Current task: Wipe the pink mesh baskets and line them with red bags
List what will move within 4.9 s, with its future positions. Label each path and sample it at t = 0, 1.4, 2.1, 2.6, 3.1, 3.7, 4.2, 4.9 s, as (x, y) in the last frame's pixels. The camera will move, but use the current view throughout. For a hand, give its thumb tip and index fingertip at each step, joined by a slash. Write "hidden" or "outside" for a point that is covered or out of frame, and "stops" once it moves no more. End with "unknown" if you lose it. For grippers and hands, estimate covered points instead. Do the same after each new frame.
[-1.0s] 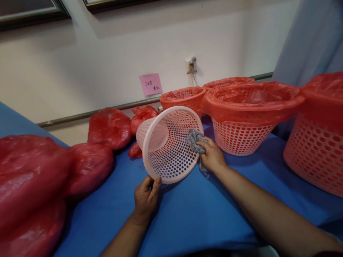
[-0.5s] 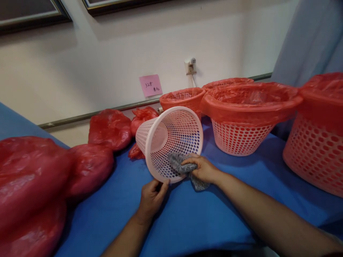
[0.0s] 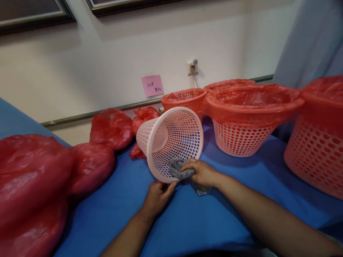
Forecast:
pale pink mesh basket: (170, 143) (171, 144) (172, 139) (172, 138) (169, 137) (164, 154) (164, 148) (159, 144)
grey cleaning cloth: (185, 171) (184, 173) (148, 155) (137, 153) (128, 163) (144, 124) (190, 115) (196, 150)
left hand: (175, 183)/(176, 184) (166, 180)/(165, 184) (161, 182)/(161, 186) (159, 180)/(159, 188) (157, 181)/(157, 187) (158, 181)/(158, 187) (158, 181)/(156, 189) (151, 176)/(151, 187)
right hand: (193, 175)/(180, 170) (188, 180)/(178, 174) (167, 163)/(153, 160) (153, 165)/(139, 161) (139, 173)/(135, 172) (160, 136)/(147, 127) (194, 128)/(191, 113) (196, 154)/(197, 143)

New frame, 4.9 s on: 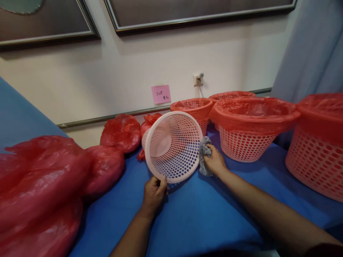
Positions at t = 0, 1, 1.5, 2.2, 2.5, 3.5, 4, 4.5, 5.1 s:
pale pink mesh basket: (173, 146) (175, 140) (176, 142) (167, 152) (167, 150) (168, 146) (161, 154) (166, 146) (162, 154)
grey cleaning cloth: (204, 153) (167, 166) (155, 163) (177, 116) (199, 138) (174, 179) (170, 132) (162, 151) (169, 121)
left hand: (166, 176)/(165, 186) (162, 183)/(171, 188) (173, 186)/(169, 189) (174, 186)/(172, 191) (175, 186)/(171, 192) (169, 191)/(174, 181) (176, 187)/(175, 191) (178, 189)/(176, 193) (177, 190)/(175, 198)
right hand: (204, 158)/(205, 147) (175, 177)/(166, 174) (166, 173)/(160, 172) (184, 128)/(176, 120) (200, 144)/(197, 136) (183, 192)/(173, 187) (170, 146)/(161, 139) (167, 167)/(161, 164) (176, 137)/(167, 131)

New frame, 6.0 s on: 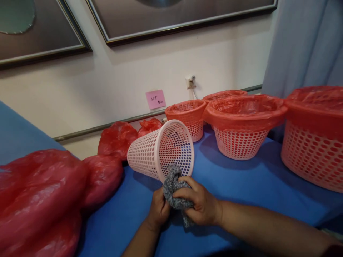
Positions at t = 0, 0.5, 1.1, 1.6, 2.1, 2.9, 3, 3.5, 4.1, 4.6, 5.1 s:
pale pink mesh basket: (162, 152) (161, 154) (161, 152) (162, 152) (162, 153) (164, 155) (165, 155) (165, 156) (167, 157) stops
grey cleaning cloth: (176, 191) (192, 174) (191, 166) (188, 190) (188, 179) (190, 176) (186, 177) (189, 177) (190, 163) (174, 194) (186, 176)
left hand: (173, 194)/(176, 196) (175, 190)/(176, 194) (176, 188)/(175, 195) (176, 189)/(175, 194) (177, 189)/(178, 192) (173, 191)/(173, 195) (166, 188)/(166, 192) (169, 188)/(169, 196) (169, 190)/(169, 198) (165, 190)/(166, 196) (161, 186)/(159, 197)
right hand: (186, 208)/(172, 197) (197, 178)/(189, 170) (197, 168)/(190, 161) (190, 190)/(180, 183) (192, 179)/(184, 172) (197, 176)/(186, 169) (195, 181)/(183, 174) (196, 176)/(185, 170) (197, 170)/(188, 162) (182, 205)/(172, 190) (193, 185)/(185, 176)

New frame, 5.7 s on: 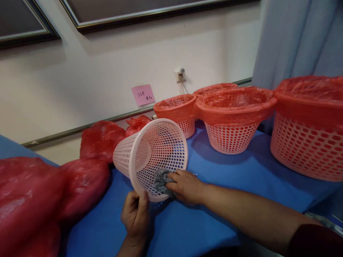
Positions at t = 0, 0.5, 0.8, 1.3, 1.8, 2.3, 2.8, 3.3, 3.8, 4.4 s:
pale pink mesh basket: (152, 158) (154, 156) (155, 156) (155, 158) (158, 152) (153, 158) (154, 159) (155, 160) (104, 154) (151, 154)
grey cleaning cloth: (163, 182) (175, 182) (168, 184) (176, 180) (175, 182) (186, 155) (172, 138) (185, 183) (197, 171) (200, 198)
left hand: (144, 192)/(145, 201) (155, 191)/(159, 196) (153, 191)/(155, 198) (144, 189)/(146, 202) (165, 188)/(164, 197) (151, 192)/(152, 203) unknown
right hand: (173, 193)/(169, 189) (179, 191)/(172, 176) (176, 199)/(169, 186) (181, 189)/(174, 178) (180, 189)/(174, 182) (195, 158)/(188, 153) (175, 136)/(172, 129) (194, 183)/(184, 180) (198, 167)/(194, 159) (188, 180)/(190, 182)

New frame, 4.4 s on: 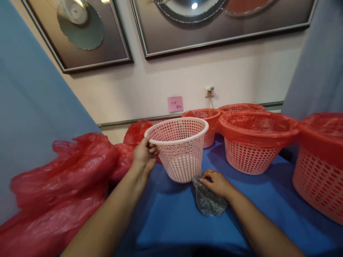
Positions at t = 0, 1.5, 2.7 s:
pale pink mesh basket: (178, 148) (194, 149) (197, 146)
left hand: (152, 134)/(149, 142) (166, 136)/(164, 146) (170, 167)/(171, 163)
right hand: (200, 179)/(201, 182) (217, 201)/(204, 193) (180, 203)/(174, 204)

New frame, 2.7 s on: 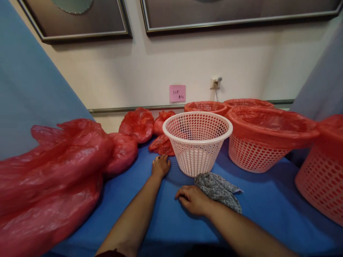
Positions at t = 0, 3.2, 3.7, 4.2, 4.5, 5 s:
red plastic bag: (161, 146) hidden (198, 105) (203, 109) (198, 115) (190, 111)
right hand: (181, 200)/(174, 200) (210, 209)/(266, 237) (228, 96)/(225, 102) (236, 107)/(234, 104) (242, 115)/(243, 99) (233, 111)/(229, 97)

